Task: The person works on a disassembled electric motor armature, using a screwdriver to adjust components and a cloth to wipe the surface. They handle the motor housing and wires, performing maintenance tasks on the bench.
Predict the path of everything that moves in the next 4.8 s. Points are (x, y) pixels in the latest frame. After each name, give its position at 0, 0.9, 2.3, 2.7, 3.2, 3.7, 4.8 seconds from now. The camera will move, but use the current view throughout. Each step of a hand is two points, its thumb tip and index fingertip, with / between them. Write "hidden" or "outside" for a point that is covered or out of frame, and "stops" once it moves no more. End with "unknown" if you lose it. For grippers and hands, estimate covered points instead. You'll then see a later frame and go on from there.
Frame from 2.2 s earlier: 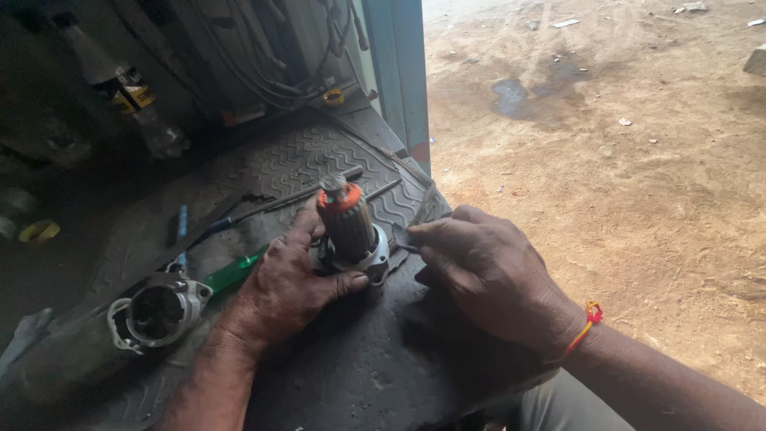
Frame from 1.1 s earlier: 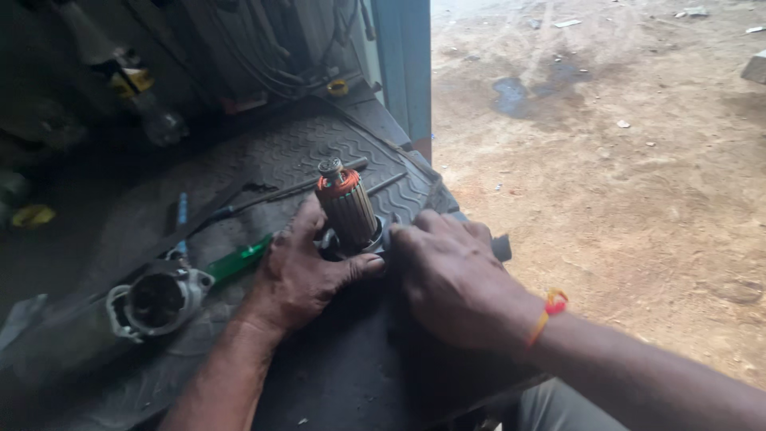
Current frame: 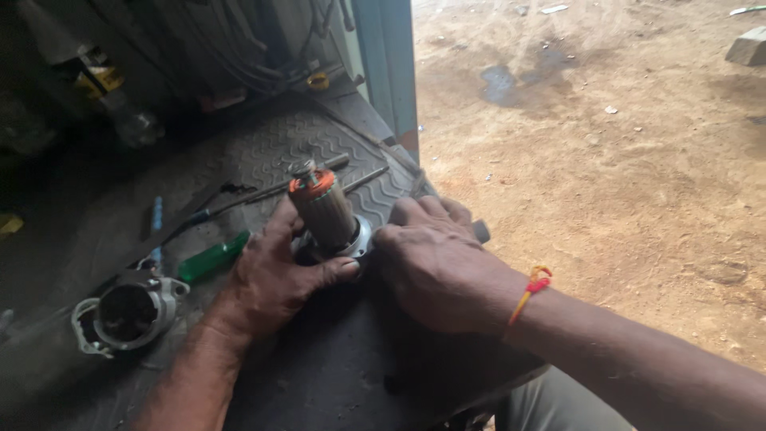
motor armature with end cap and red wire: (326, 214) (327, 215) (309, 213) (313, 217) (321, 220) stops
dark gray cloth: (476, 231) (482, 321) (491, 253) (429, 276) (411, 277) (477, 263) (431, 236)
left hand: (354, 268)/(329, 182) (475, 359)/(452, 309) (362, 252)/(325, 220) (366, 255)/(329, 222) (369, 261)/(319, 210) (367, 270)/(295, 199) (365, 275)/(308, 198)
right hand: (386, 264)/(384, 253) (528, 323)/(505, 320) (329, 184)/(329, 183) (315, 168)/(328, 165) (343, 156)/(325, 169) (371, 322)/(365, 215) (390, 214)/(379, 215)

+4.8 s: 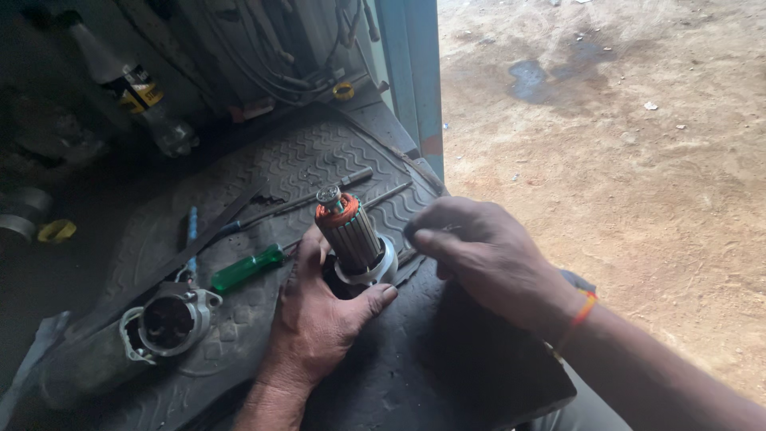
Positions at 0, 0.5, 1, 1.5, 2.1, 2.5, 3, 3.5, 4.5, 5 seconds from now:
dark gray cloth: (461, 257) (394, 234) (407, 256) (546, 276) (543, 279) (400, 236) (444, 245) (442, 243) (528, 274) (535, 279)
left hand: (392, 294)/(336, 215) (387, 294)/(330, 206) (393, 292)/(329, 205) (393, 289)/(335, 219) (391, 286)/(332, 221) (388, 292)/(335, 216) (397, 284)/(335, 229) (400, 282)/(349, 219) (392, 278)/(332, 225) (395, 275)/(336, 226)
right hand: (420, 234)/(407, 234) (391, 237)/(390, 222) (401, 242)/(393, 237) (390, 247)/(390, 244) (386, 247)/(390, 246) (385, 224)/(386, 218) (443, 240)/(434, 218) (444, 238)/(434, 221) (385, 245)/(397, 241) (404, 267)/(405, 267)

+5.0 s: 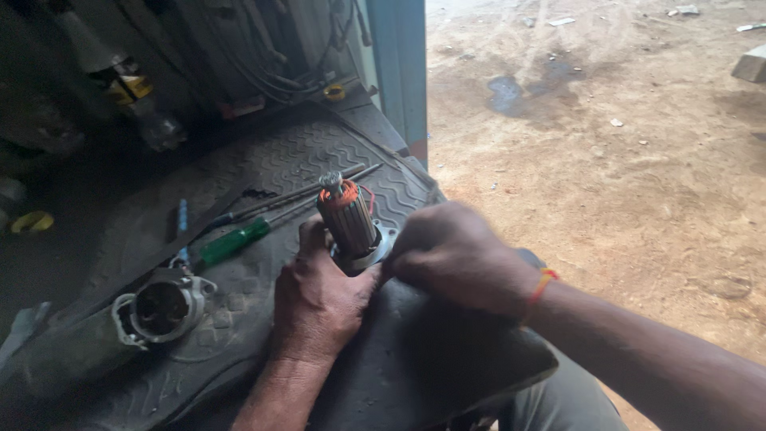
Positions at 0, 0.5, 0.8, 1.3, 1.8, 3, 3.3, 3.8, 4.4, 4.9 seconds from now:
dark gray cloth: (524, 261) (401, 235) (405, 241) (395, 232) (534, 264) (448, 222) (396, 224) (514, 243) (407, 247) (410, 257)
left hand: (390, 258)/(332, 210) (392, 265)/(340, 215) (390, 262)/(341, 225) (388, 266)/(342, 228) (383, 268)/(347, 223) (398, 263)/(354, 210) (402, 261)/(361, 216) (395, 264)/(362, 220) (392, 268)/(366, 216) (394, 270)/(362, 213)
right hand: (400, 249)/(400, 250) (394, 214)/(396, 213) (397, 214)/(409, 222) (394, 206)/(403, 212) (404, 234)/(410, 233) (441, 192)/(438, 192) (382, 203)/(388, 200) (416, 258)/(421, 260) (412, 241)/(413, 237) (411, 246)/(411, 239)

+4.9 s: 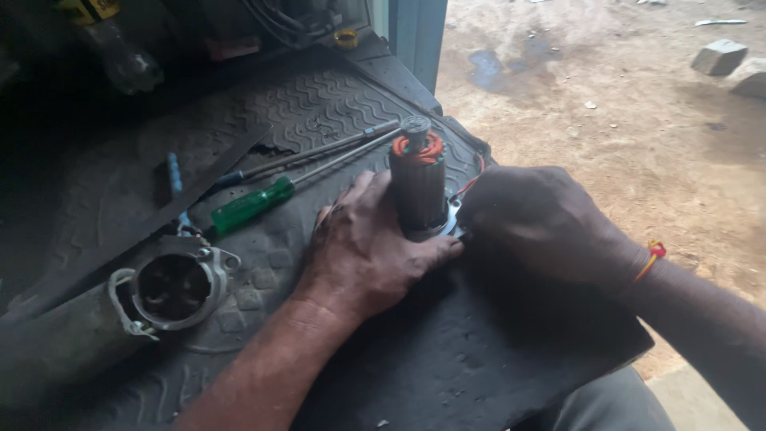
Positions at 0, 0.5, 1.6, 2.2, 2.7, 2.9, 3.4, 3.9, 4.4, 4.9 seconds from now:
motor armature with end cap and red wire: (420, 188) (406, 182) (404, 178) (404, 179) (397, 183) (398, 186) (390, 185) (383, 192) (384, 201) (383, 193)
dark gray cloth: (472, 227) (470, 231) (472, 241) (470, 240) (529, 214) (529, 207) (596, 180) (536, 165) (615, 175) (552, 202)
left hand: (459, 241)/(416, 175) (445, 249)/(412, 201) (443, 255)/(407, 193) (438, 252)/(407, 165) (432, 255)/(383, 135) (431, 254)/(384, 135) (432, 247)/(402, 171) (421, 260)/(393, 172) (425, 265)/(400, 180) (418, 263)/(400, 174)
right hand: (476, 213)/(471, 206) (487, 218)/(470, 210) (487, 215)/(473, 209) (486, 214)/(475, 206) (524, 175)/(507, 174) (485, 175)/(485, 162) (434, 204)/(444, 201) (480, 192)/(475, 180) (477, 239)/(432, 207) (472, 212)/(459, 172)

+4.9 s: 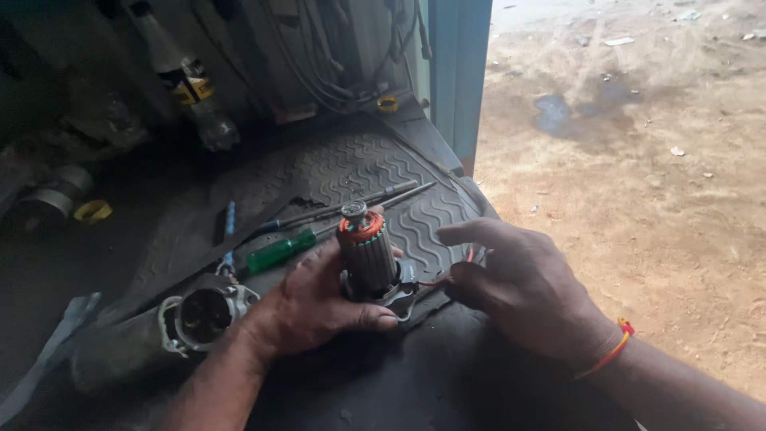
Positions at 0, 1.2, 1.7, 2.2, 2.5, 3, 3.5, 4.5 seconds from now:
motor armature with end cap and red wire: (369, 256) (367, 243) (367, 243) (359, 237) (363, 235) (358, 239) (361, 240) (355, 239)
dark gray cloth: (491, 287) (292, 166) (295, 161) stops
green-handled screwdriver: (303, 241) (303, 241) (278, 61) (399, 56) (378, 79) (368, 76) (387, 92) (406, 84)
left hand: (389, 323)/(389, 238) (395, 299)/(376, 221) (396, 301)/(381, 223) (384, 273)/(378, 226) (387, 273)/(380, 227) (386, 275)/(379, 230) (388, 278)/(380, 208) (383, 274)/(376, 231)
right hand: (449, 280)/(443, 240) (268, 121)/(262, 97) (297, 115)/(310, 106) (412, 81)/(398, 47) (398, 97)/(399, 45) (403, 95)/(405, 58) (458, 31)/(421, 74) (404, 100)/(413, 42)

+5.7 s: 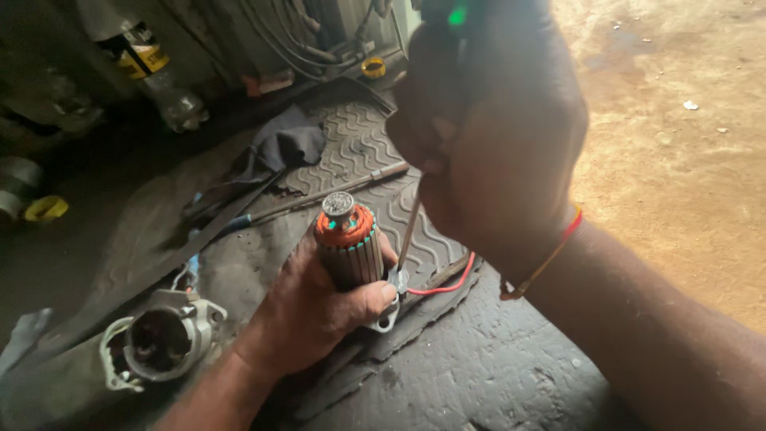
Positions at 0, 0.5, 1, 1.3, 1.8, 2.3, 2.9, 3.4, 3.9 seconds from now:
motor armature with end cap and red wire: (352, 255) (346, 260) (339, 267) (309, 239) (275, 218) (285, 217) (288, 216) (289, 213) (289, 223)
green-handled screwdriver: (449, 60) (488, 31) (317, 158) (246, 212) stops
left hand: (391, 297)/(382, 258) (383, 307)/(379, 266) (395, 332)/(368, 246) (347, 299)/(340, 242) (265, 244)/(300, 208) (260, 227)/(312, 214) (255, 219)/(310, 213) (253, 220)/(317, 217) (261, 250)/(317, 210)
right hand: (460, 60)/(449, 59) outside/(432, 43) (331, 165)/(309, 153) (365, 186)/(338, 161) (360, 276)/(322, 212) (353, 265)/(314, 202) (361, 247)/(325, 213) (356, 255)/(320, 216) (358, 270)/(343, 229)

